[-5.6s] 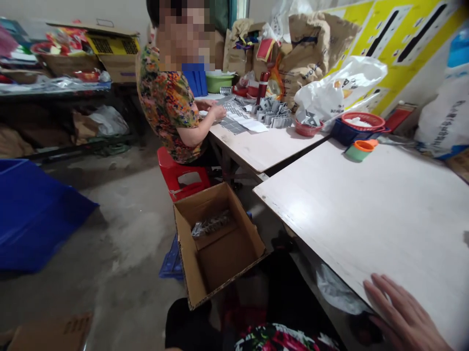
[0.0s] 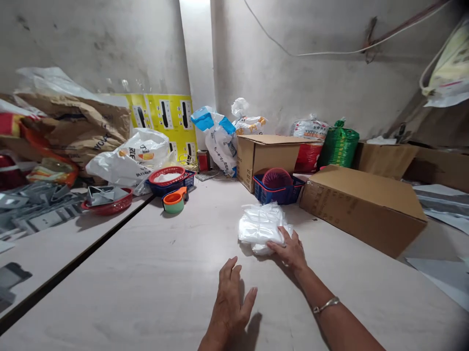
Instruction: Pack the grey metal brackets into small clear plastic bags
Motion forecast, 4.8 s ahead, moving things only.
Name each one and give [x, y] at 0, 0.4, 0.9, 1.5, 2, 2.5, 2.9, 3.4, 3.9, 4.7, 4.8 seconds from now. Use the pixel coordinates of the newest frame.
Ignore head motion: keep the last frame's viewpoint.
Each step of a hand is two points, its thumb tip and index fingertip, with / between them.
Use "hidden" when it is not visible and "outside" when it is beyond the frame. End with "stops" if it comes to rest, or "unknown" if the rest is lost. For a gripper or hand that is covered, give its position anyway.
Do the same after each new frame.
small clear plastic bag: hidden hidden hidden [247, 243] [233, 305] [241, 297] [287, 250] [302, 243] [317, 253] [297, 249] [289, 252]
small clear plastic bag: hidden hidden hidden hidden hidden [225, 347] [242, 283] [252, 267] [256, 278] [270, 263] [269, 265]
stack of clear plastic bags: [262, 227] [241, 219] [239, 218] [246, 219] stops
left hand: [250, 291]/[246, 269] [250, 294]/[245, 271] [250, 291]/[246, 275] [234, 271]/[228, 257] [215, 303]/[205, 307] [214, 307]/[207, 316] [225, 270]/[215, 273] [241, 253]/[232, 252] [266, 260]/[259, 264] [275, 257]/[268, 244] [268, 259]/[265, 248]
right hand: [270, 242]/[280, 227] [247, 231]/[257, 218] [244, 225]/[244, 225] [259, 261]/[256, 258] [254, 282]/[253, 273] [259, 289]/[259, 292] [300, 254]/[299, 258] [312, 253]/[311, 256] [309, 259]/[310, 255] [293, 258]/[296, 254] [286, 263]/[290, 256]

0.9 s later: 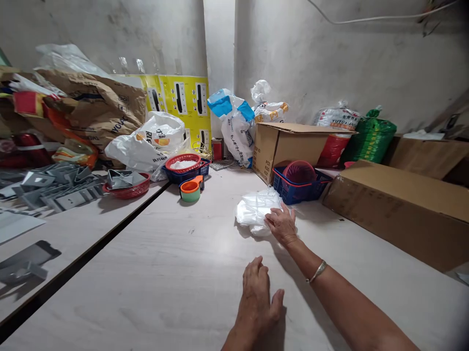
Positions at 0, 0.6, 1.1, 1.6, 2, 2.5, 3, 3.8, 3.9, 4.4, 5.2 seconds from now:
small clear plastic bag: hidden [274, 240] [262, 306] [267, 296] [320, 252] [341, 246] [360, 260] [335, 252] [325, 254] [255, 313] outside
small clear plastic bag: hidden hidden hidden [252, 346] [264, 279] [274, 263] [280, 276] [294, 262] stops
left hand: [277, 292]/[272, 273] [263, 270]/[253, 253] [244, 302]/[232, 305] [243, 308]/[234, 315] [249, 266]/[238, 268] [265, 249]/[254, 247] [295, 260]/[285, 262] [305, 257]/[294, 242] [301, 260]/[294, 247] [256, 311]/[232, 280] [208, 304]/[215, 303]
right hand: [266, 219]/[265, 218] [289, 261]/[284, 257] [283, 283]/[280, 272] [287, 290]/[286, 292] [337, 258]/[333, 262] [356, 259]/[351, 262] [350, 266]/[349, 260] [331, 263]/[332, 258] [322, 267]/[326, 259] [275, 340]/[271, 304] [267, 350]/[254, 340]

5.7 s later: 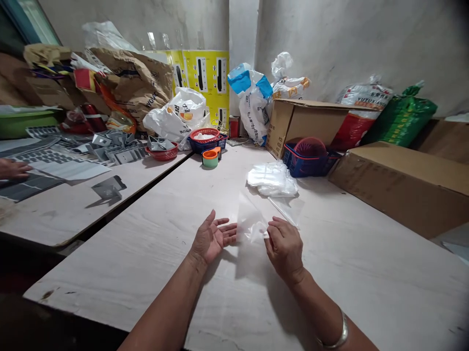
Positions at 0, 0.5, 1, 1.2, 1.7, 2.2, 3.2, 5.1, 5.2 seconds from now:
grey metal bracket: [108, 189] [108, 189] [108, 189] [108, 189] [108, 189] [108, 189] [108, 189] [145, 198] [169, 208]
small clear plastic bag: [251, 229] [243, 224] [243, 229] [242, 230] [245, 230] [249, 225] [248, 234] hidden [220, 242]
left hand: [217, 211]/[228, 219] [242, 232]/[236, 232] [235, 222]/[229, 225] [235, 221]/[229, 224] [235, 221]/[230, 223] [242, 235]/[238, 224] [232, 240]/[236, 236] unknown
right hand: [268, 231]/[266, 232] [253, 243]/[259, 239] [260, 241]/[259, 229] [253, 246]/[257, 231] [263, 235]/[260, 234] [261, 231]/[260, 233] [264, 237]/[262, 229] [144, 190]/[146, 187] [169, 198]/[171, 195]

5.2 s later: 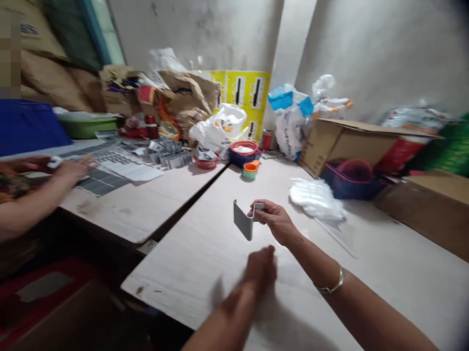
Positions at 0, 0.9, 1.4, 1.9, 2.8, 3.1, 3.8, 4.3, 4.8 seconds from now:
grey metal bracket: [245, 219] outside [364, 350] [354, 328] [328, 297] [327, 298] [337, 314] [338, 315] [343, 312]
small clear plastic bag: [283, 258] [327, 276] [332, 283] [328, 279] [315, 278] [316, 284] [330, 291] [332, 312] [340, 316]
left hand: [277, 261]/[279, 260] [315, 282]/[303, 286] [317, 298]/[309, 304] [343, 334]/[328, 333] [321, 299]/[306, 299] [318, 299]/[303, 300] [320, 319]/[315, 314] [330, 286]/[325, 295] [322, 283]/[318, 291]
right hand: [255, 211]/[252, 208] [369, 336]/[350, 328] [368, 330]/[353, 324] [347, 304]/[338, 305] [351, 334]/[346, 312] [358, 324]/[355, 328] [347, 310]/[343, 311] [353, 326]/[340, 316] [367, 316]/[361, 319]

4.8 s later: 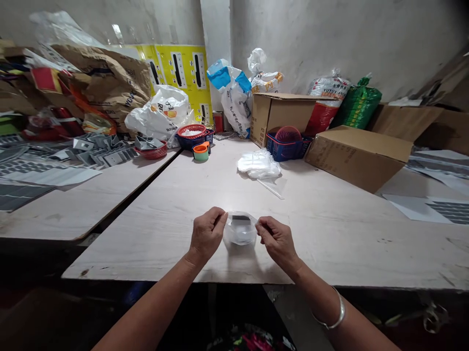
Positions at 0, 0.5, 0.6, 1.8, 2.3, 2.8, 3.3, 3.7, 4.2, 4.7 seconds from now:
grey metal bracket: [240, 228] [241, 239] [242, 241] [235, 232] [237, 231] [234, 232] [234, 231] [217, 213] [196, 189] [193, 194]
small clear plastic bag: [240, 232] [241, 237] [241, 240] [230, 228] [236, 228] [233, 230] [233, 229] [215, 210] [196, 186] [193, 192]
left hand: [228, 216]/[227, 222] [236, 231]/[234, 235] [239, 237]/[239, 241] [233, 242]/[234, 232] [232, 237]/[232, 232] [233, 239]/[232, 235] [230, 238]/[231, 234] [214, 219]/[219, 215] [196, 195]/[202, 195] [207, 215]/[210, 202]
right hand: [257, 226]/[256, 230] [252, 236]/[253, 234] [251, 242]/[249, 240] [244, 234]/[239, 231] [242, 235]/[239, 228] [246, 235]/[240, 230] [243, 236]/[240, 231] [240, 214]/[242, 208] [244, 214]/[244, 208] [262, 203]/[262, 202]

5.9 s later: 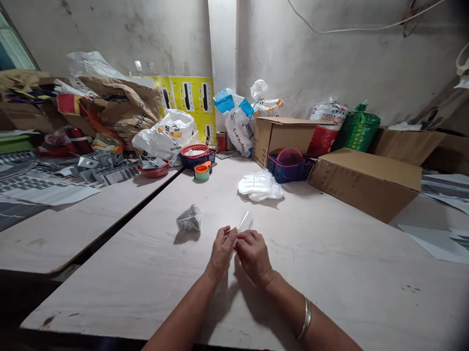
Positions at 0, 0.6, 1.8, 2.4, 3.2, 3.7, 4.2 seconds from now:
small clear plastic bag: [245, 227] [245, 253] [257, 262] [243, 235] [239, 232] [242, 231] [247, 230]
left hand: [236, 232]/[234, 229] [238, 235]/[235, 228] [228, 227]/[253, 237] [246, 240]/[238, 241] [242, 236]/[234, 236] [249, 240]/[239, 235] [244, 248]/[241, 234]
right hand: [238, 245]/[235, 247] [264, 226]/[260, 226] [266, 228]/[268, 232] [271, 225]/[274, 222] [250, 250]/[251, 238] [257, 243]/[255, 245] [256, 246]/[253, 249]

